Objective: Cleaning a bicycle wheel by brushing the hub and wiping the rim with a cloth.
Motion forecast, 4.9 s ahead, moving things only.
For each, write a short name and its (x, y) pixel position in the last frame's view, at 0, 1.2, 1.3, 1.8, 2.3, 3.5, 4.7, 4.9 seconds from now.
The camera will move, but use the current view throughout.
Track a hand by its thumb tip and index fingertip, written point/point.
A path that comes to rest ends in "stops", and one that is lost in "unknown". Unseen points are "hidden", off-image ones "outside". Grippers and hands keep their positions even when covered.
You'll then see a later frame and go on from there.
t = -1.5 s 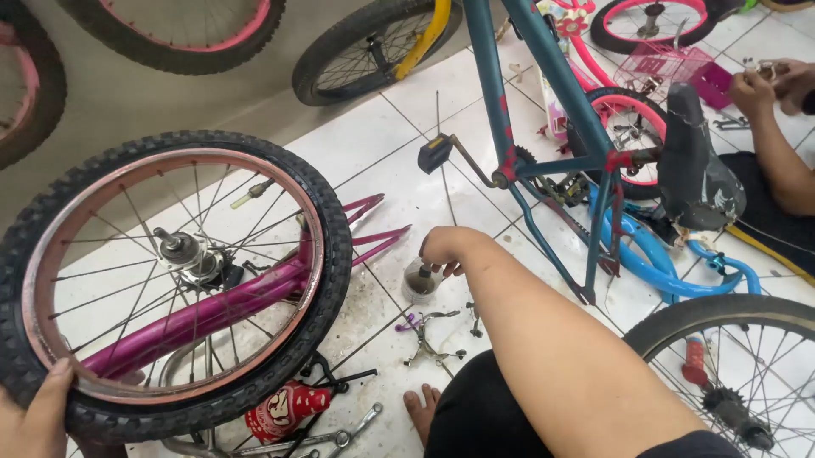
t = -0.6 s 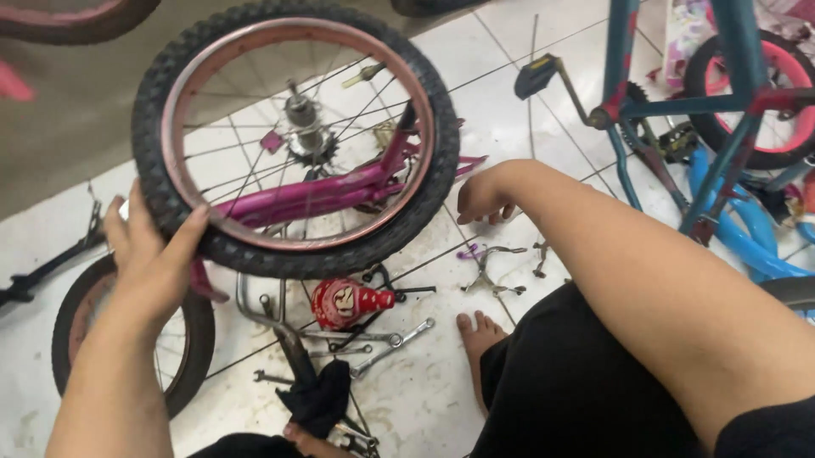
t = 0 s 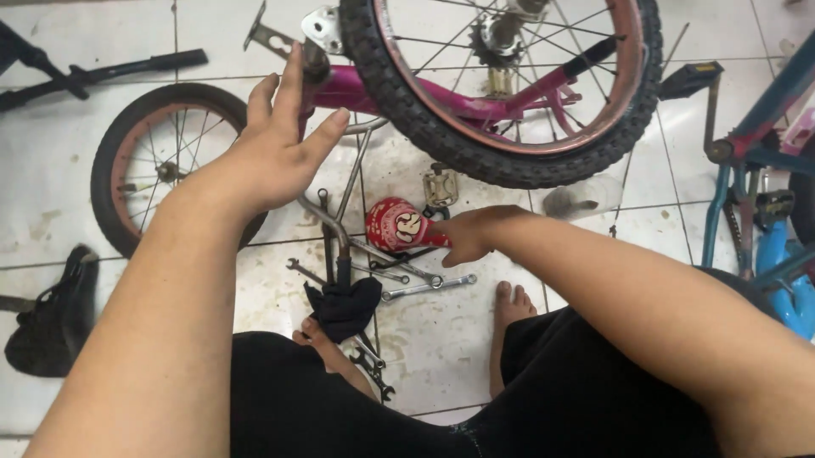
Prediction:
knobby-tired bicycle wheel with pink rim and sprocket: (500, 32) (500, 32) (500, 32) (500, 32) (500, 32) (518, 66) (521, 74) (524, 64)
dark cloth: (345, 308) (347, 283) (346, 272) (340, 223) (423, 122) (471, 91) (448, 130) (446, 126)
left hand: (334, 119)/(298, 51) (312, 184)/(292, 157) (311, 189)/(283, 150) (345, 218)/(337, 192) (404, 92)/(401, 95) (409, 90)/(359, 60) (383, 91)/(351, 54) (386, 87)/(354, 49)
right hand: (452, 265)/(434, 240) (351, 275)/(366, 276) (342, 264)/(358, 264) (361, 207)/(328, 193) (498, 109)/(484, 7) (441, 54)/outside (422, 110)/(428, 84) (418, 112)/(433, 87)

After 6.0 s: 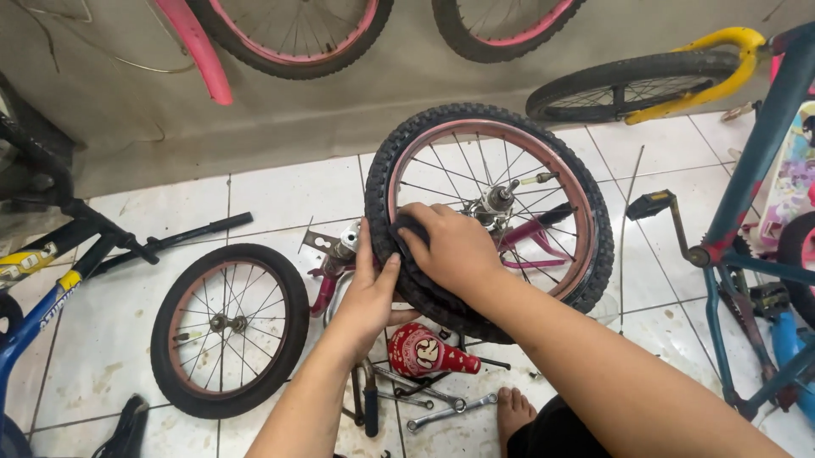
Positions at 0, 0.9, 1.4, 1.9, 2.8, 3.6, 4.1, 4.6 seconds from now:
dark cloth: (423, 261) (474, 306) (464, 302) (473, 308) (437, 281) (432, 284) (437, 287) (474, 299)
left hand: (392, 253)/(362, 222) (401, 246)/(355, 213) (398, 240)/(354, 214) (420, 276)/(350, 222) (408, 272)/(354, 228) (407, 269)/(358, 227) stops
right hand: (407, 235)/(403, 211) (440, 296)/(435, 273) (433, 286)/(429, 265) (457, 310)/(449, 281) (422, 281)/(410, 251) (436, 286)/(424, 256) (448, 297)/(441, 269) (488, 306)/(462, 265)

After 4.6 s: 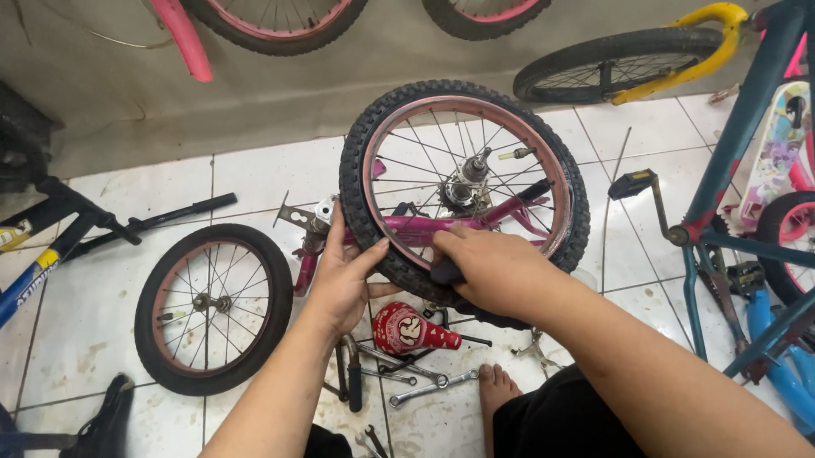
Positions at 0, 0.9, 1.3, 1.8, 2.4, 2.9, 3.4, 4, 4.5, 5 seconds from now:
knobby-tired bicycle wheel with pink rim and sprocket: (465, 195) (464, 192) (466, 191) (464, 198) (457, 194) (450, 200) (449, 200) (444, 204) (440, 197) (445, 195)
dark cloth: (452, 277) (444, 278) (429, 277) (470, 239) (499, 292) (475, 306) (496, 311) (563, 278) (543, 290) (544, 297)
left hand: (384, 244)/(335, 206) (383, 245)/(333, 207) (385, 245)/(335, 208) (376, 237)/(333, 210) (368, 223)/(329, 208) (389, 239)/(330, 209) (387, 241)/(325, 210) (386, 244)/(318, 208) stops
right hand: (465, 283)/(440, 244) (452, 291)/(435, 266) (427, 282)/(410, 256) (437, 213)/(450, 165) (471, 282)/(469, 259) (444, 297)/(453, 272) (465, 289)/(473, 274) (540, 269)/(541, 247) (512, 277)/(517, 252) (504, 279)/(517, 253)

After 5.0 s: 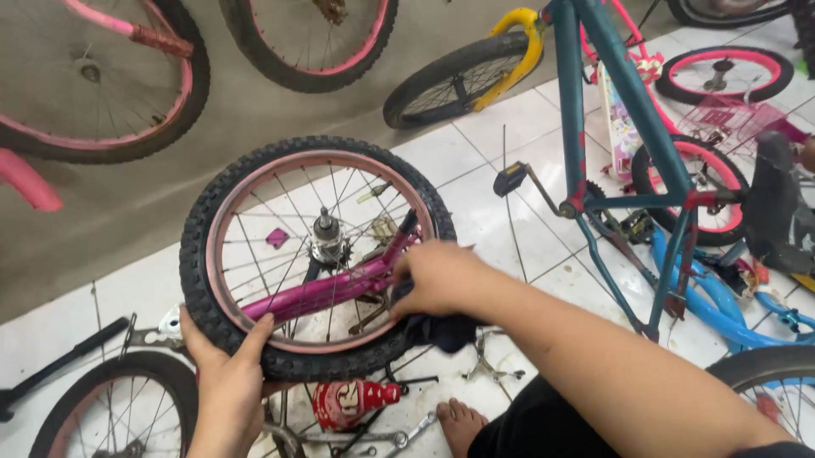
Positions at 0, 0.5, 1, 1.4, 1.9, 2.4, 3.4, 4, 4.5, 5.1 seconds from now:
dark cloth: (441, 324) (457, 283) (462, 276) (443, 320) (453, 258) (462, 278) (465, 277) (404, 382) (388, 359) (381, 355)
left hand: (263, 322)/(185, 306) (264, 324)/(177, 314) (269, 328)/(186, 313) (267, 330)/(186, 315) (264, 327)/(185, 313) (272, 331)/(191, 314) (368, 359)/(362, 346) stops
right hand: (397, 320)/(406, 289) (426, 270)/(430, 250) (431, 265)/(433, 244) (415, 315)/(406, 297) (437, 237)/(439, 224) (430, 250)/(438, 237) (441, 243)/(442, 231) (369, 350)/(360, 345) (386, 376)/(374, 336) (390, 355)/(379, 335)

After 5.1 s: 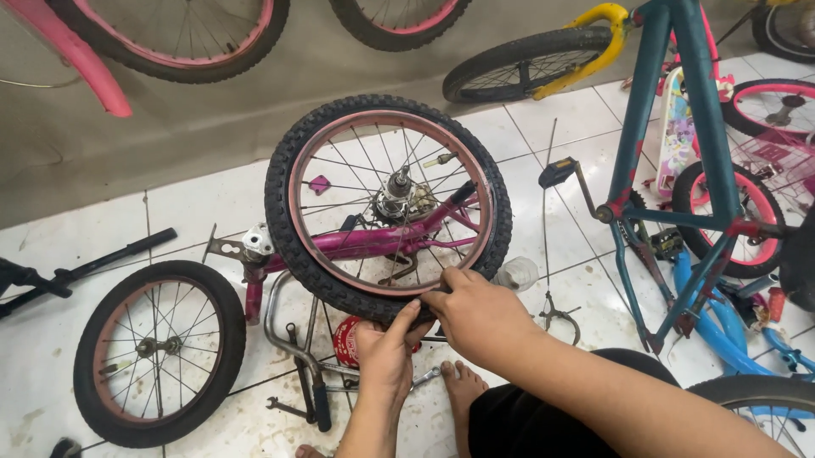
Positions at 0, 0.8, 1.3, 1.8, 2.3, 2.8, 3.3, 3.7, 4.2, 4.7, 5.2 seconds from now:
dark cloth: (430, 310) (474, 313) (510, 297) (547, 281) (499, 261) (530, 279) (526, 293) (514, 284) (513, 271) (514, 268) (513, 259)
right hand: (440, 312)/(430, 293) (465, 287)/(470, 289) (447, 297)/(446, 293) (481, 294)/(457, 272) (506, 281)/(477, 263) (510, 244)/(499, 236) (498, 257)/(492, 252) (498, 256)/(491, 246) (500, 237)/(498, 233) (501, 239)/(500, 229) (504, 226)/(503, 217)

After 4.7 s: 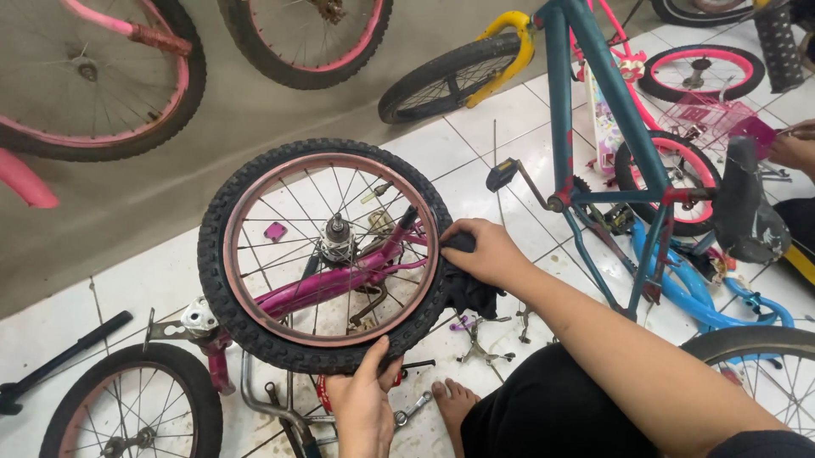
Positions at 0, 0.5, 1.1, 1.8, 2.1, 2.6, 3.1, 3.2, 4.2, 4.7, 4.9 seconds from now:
dark cloth: (467, 281) (465, 272) (470, 252) (462, 245) (462, 244) (479, 229) (456, 239) (456, 239) (456, 249) (461, 247) (467, 240)
left hand: (379, 345)/(369, 336) (380, 344)/(369, 334) (382, 344)/(378, 336) (384, 345)/(378, 336) (384, 345)/(380, 337) (385, 344)/(373, 336) (385, 346)/(373, 336) (385, 345)/(374, 335) (264, 359)/(249, 372) (243, 301)/(169, 299) (247, 302)/(197, 295)
right hand: (450, 255)/(447, 245) (450, 242)/(448, 233) (447, 220)/(445, 212) (444, 215)/(446, 209) (450, 213)/(447, 208) (481, 187)/(482, 170) (433, 205)/(442, 200) (436, 204)/(442, 200) (436, 210)/(445, 207) (441, 206)/(448, 202) (447, 203)/(439, 199)

